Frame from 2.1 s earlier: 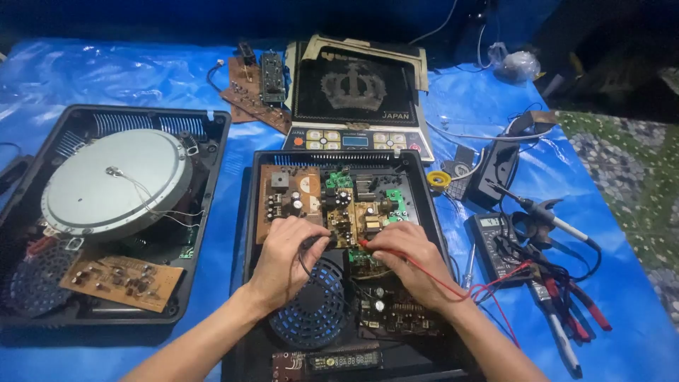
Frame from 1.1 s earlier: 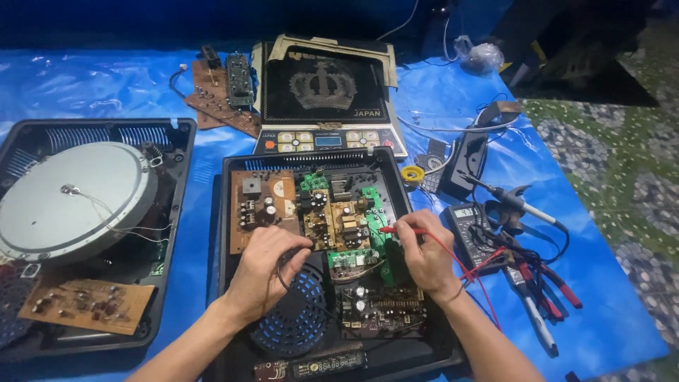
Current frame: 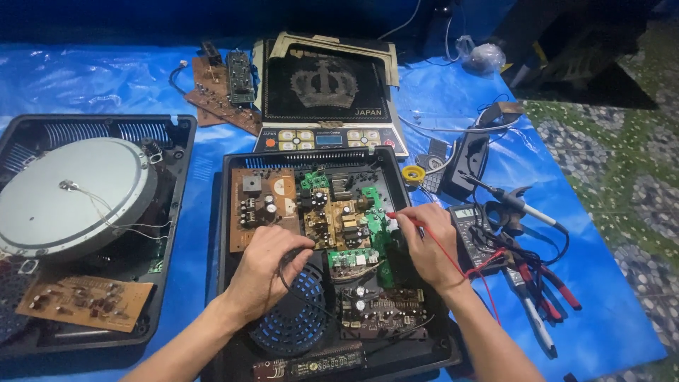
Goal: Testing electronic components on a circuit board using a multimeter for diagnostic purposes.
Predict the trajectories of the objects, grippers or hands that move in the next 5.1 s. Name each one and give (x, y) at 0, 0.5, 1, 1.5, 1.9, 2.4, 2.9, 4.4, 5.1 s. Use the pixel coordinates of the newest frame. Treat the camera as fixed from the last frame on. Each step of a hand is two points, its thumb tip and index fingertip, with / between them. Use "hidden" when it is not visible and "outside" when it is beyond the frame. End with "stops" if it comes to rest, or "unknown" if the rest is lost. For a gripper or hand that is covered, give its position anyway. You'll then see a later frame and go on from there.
red multimeter probe: (404, 218) (408, 216) (385, 244) (391, 239) (391, 238) (383, 239) (390, 237) (387, 245) (386, 246)
black multimeter probe: (298, 250) (298, 251) (298, 252) (299, 253) (299, 253) (299, 254) (299, 254) (305, 260) (307, 261)
left hand: (312, 255)/(312, 248) (312, 255)/(312, 249) (313, 255)/(313, 251) (312, 257)/(314, 251) (313, 258)/(314, 252) (314, 257)/(314, 252) (314, 255)/(317, 250) (319, 262)/(325, 254) (320, 263)/(325, 255)
right hand: (400, 216)/(397, 221) (403, 215)/(400, 219) (375, 241)/(378, 246) (385, 232)/(385, 241) (388, 232)/(388, 245) (378, 237)/(376, 240) (386, 232)/(384, 238) (382, 237)/(381, 246) (382, 237)/(380, 247)

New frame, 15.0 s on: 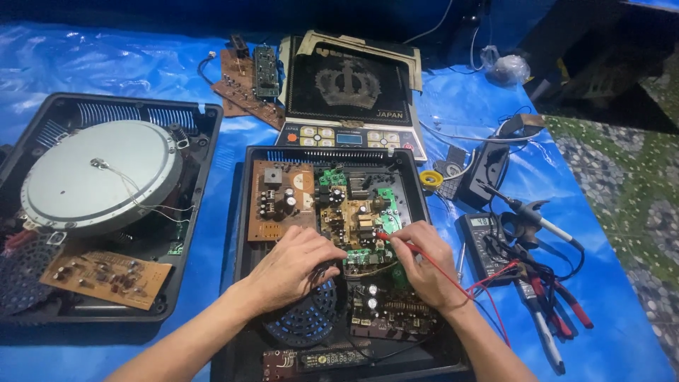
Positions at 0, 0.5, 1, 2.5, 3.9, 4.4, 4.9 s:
red multimeter probe: (398, 241) (398, 241) (398, 241) (410, 238) (412, 230) (402, 243) (400, 240)
right hand: (393, 239)/(390, 241) (393, 239)/(388, 241) (392, 240)/(387, 242) (408, 230)/(403, 239) (403, 225)/(403, 229) (399, 236)/(394, 244) (400, 235)/(391, 242)

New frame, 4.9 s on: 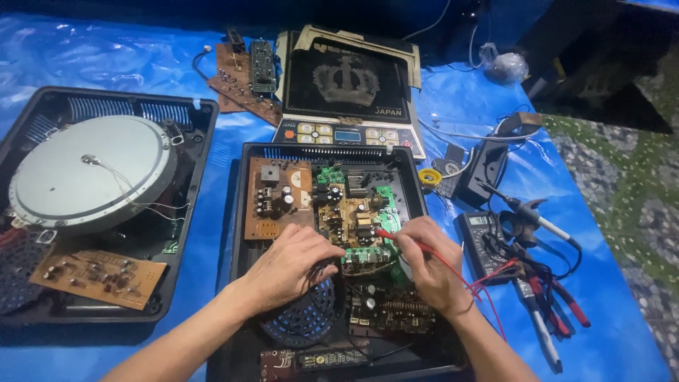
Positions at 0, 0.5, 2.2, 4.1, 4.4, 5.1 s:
red multimeter probe: (400, 239) (371, 222) hidden hidden hidden hidden
right hand: (400, 234)/(391, 241) (365, 216)/(366, 224) unknown

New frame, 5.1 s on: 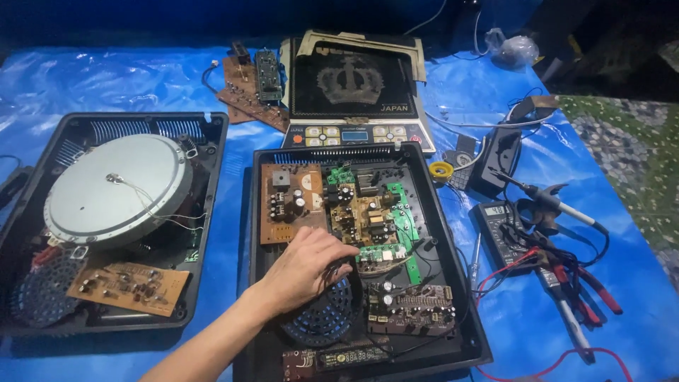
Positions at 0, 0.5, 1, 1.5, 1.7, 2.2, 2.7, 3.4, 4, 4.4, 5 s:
red multimeter probe: hidden (442, 243) (438, 219) (423, 231) (415, 233) (413, 231) (413, 233) (411, 234) (444, 211) (413, 189) (538, 206)
black multimeter probe: (338, 262) (340, 263) (338, 263) (339, 262) (339, 262) (339, 261) (340, 262) (339, 262) (333, 251) (335, 201) (507, 202)
left hand: (353, 272)/(357, 254) (354, 271)/(358, 253) (354, 270)/(356, 256) (353, 271)/(357, 255) (354, 270)/(356, 254) (353, 270)/(357, 254) (354, 269)/(358, 253) (353, 269)/(357, 254) (350, 253)/(360, 244) (356, 203)/(356, 197) (496, 195)/(497, 195)
right hand: outside (489, 235)/(431, 229) (427, 223)/(426, 216) (413, 228)/(412, 228) (405, 232)/(406, 231) (408, 229)/(403, 228) (410, 231)/(404, 230) (410, 231)/(401, 231) (450, 202)/(437, 209) (410, 182)/(408, 184) (545, 197)/(548, 207)

